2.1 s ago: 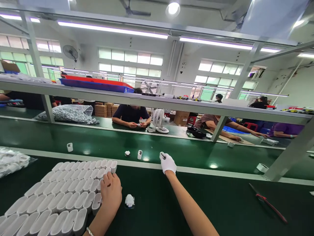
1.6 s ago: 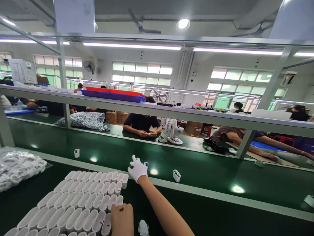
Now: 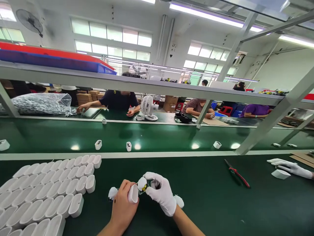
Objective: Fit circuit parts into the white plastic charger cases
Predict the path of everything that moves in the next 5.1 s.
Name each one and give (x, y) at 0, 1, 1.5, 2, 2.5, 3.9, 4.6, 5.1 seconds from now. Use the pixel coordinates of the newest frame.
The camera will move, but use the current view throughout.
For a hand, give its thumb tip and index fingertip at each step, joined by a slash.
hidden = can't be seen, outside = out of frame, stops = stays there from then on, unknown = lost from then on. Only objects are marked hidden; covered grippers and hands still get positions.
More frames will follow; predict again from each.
white plastic charger case: (133, 194) (129, 198) (130, 199) (131, 200) (129, 198) hidden hidden (129, 188)
circuit part with white cap: (142, 185) (133, 198) (134, 200) (135, 201) (132, 199) hidden hidden (126, 186)
thin black pick tool: hidden (152, 224) (152, 225) (157, 219) (154, 225) hidden hidden hidden
left hand: (133, 194)/(137, 187) (127, 191)/(132, 186) (128, 193)/(134, 187) (130, 194)/(134, 189) (128, 193)/(132, 186) unknown
right hand: (146, 187)/(145, 178) (136, 206)/(134, 198) (138, 204)/(135, 201) (140, 206)/(136, 198) (136, 208)/(134, 199) unknown

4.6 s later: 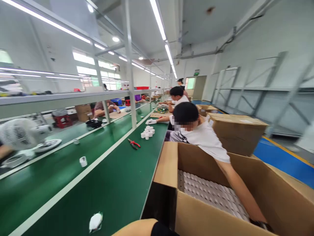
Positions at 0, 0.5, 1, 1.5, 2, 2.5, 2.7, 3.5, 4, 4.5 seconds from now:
thin black pick tool: hidden hidden hidden hidden hidden hidden hidden outside outside (37, 223)

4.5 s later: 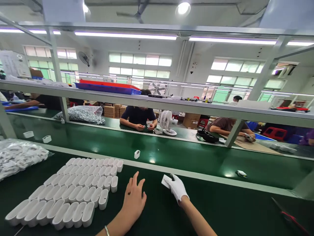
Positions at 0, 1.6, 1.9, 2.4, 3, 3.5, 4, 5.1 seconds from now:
white plastic charger case: (167, 182) (154, 162) stops
white plastic charger case: (120, 166) (120, 166) (120, 166) (121, 164) (142, 186) (151, 195) stops
circuit part with white cap: (200, 229) (200, 229) (200, 229) (169, 189) (167, 191) (165, 192) (157, 196) (155, 196)
thin black pick tool: (172, 177) hidden hidden hidden hidden hidden (166, 207) (163, 210)
left hand: (141, 189)/(145, 177) (117, 176)/(122, 168) (118, 174)/(122, 166) (127, 168)/(126, 163) (135, 179)/(139, 184) (151, 198)/(149, 183) (146, 198)/(152, 182) (145, 198)/(153, 183)

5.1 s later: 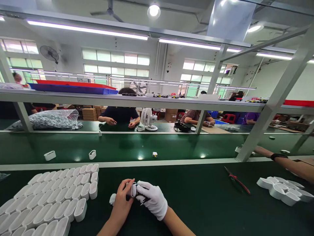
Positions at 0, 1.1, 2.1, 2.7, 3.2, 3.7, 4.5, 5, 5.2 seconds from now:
white plastic charger case: (133, 190) (141, 190) (135, 191) (135, 190) (137, 191) (139, 192) (139, 191) (135, 190) (135, 193)
circuit part with white cap: (136, 191) (146, 190) (126, 186) (137, 180) (136, 180) (139, 183) (141, 183) hidden hidden
circuit part with white cap: (155, 154) (155, 154) (138, 173) (140, 180) stops
thin black pick tool: (144, 201) (150, 185) hidden hidden hidden hidden hidden hidden hidden
left hand: (129, 196)/(136, 179) (142, 194)/(140, 183) (141, 191)/(142, 187) (137, 189)/(141, 185) (139, 189)/(143, 189) (142, 193)/(145, 194) (141, 194)/(141, 189) (130, 200)/(135, 198) (128, 202)/(136, 201)
right hand: (137, 192)/(133, 188) (137, 188)/(136, 187) (140, 175)/(137, 168) (144, 184)/(138, 181) (148, 188)/(144, 190) (146, 193)/(140, 192) (148, 186)/(141, 187) (138, 199)/(133, 195) (139, 201)/(132, 188)

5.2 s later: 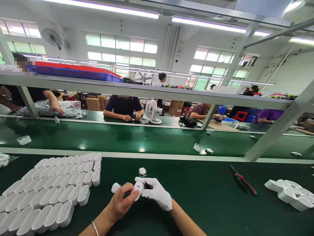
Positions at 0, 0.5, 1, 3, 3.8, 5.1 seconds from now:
white plastic charger case: (137, 190) (123, 185) (147, 149) (116, 149) stops
white plastic charger case: (97, 167) (97, 167) (97, 167) (122, 170) (128, 174) (134, 180)
circuit part with white cap: (142, 172) (142, 172) (142, 172) (138, 177) (136, 174) (137, 180)
thin black pick tool: hidden (147, 186) hidden hidden hidden (148, 172)
left hand: (129, 191)/(137, 192) (142, 180)/(135, 172) (114, 172)/(111, 161) (124, 176)/(121, 161) (126, 178)/(131, 163) (136, 183)/(140, 172)
right hand: (140, 193)/(133, 179) (141, 189)/(135, 176) (151, 147)/(151, 144) (138, 179)/(135, 169) (138, 177)/(138, 171) (138, 175)/(134, 168)

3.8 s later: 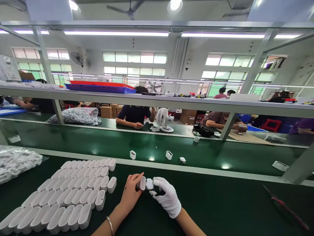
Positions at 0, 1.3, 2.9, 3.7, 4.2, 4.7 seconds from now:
white plastic charger case: (141, 184) (148, 191) (150, 195) (151, 198) (152, 200) (152, 197)
circuit part with white cap: (150, 185) (152, 191) (150, 194) stops
thin black pick tool: hidden (162, 184) (163, 176) hidden hidden hidden
left hand: (139, 187)/(144, 172) (149, 194)/(154, 183) (152, 192)/(152, 185) unknown
right hand: (152, 188)/(152, 181) (153, 185)/(147, 178) (158, 176)/(152, 179) unknown

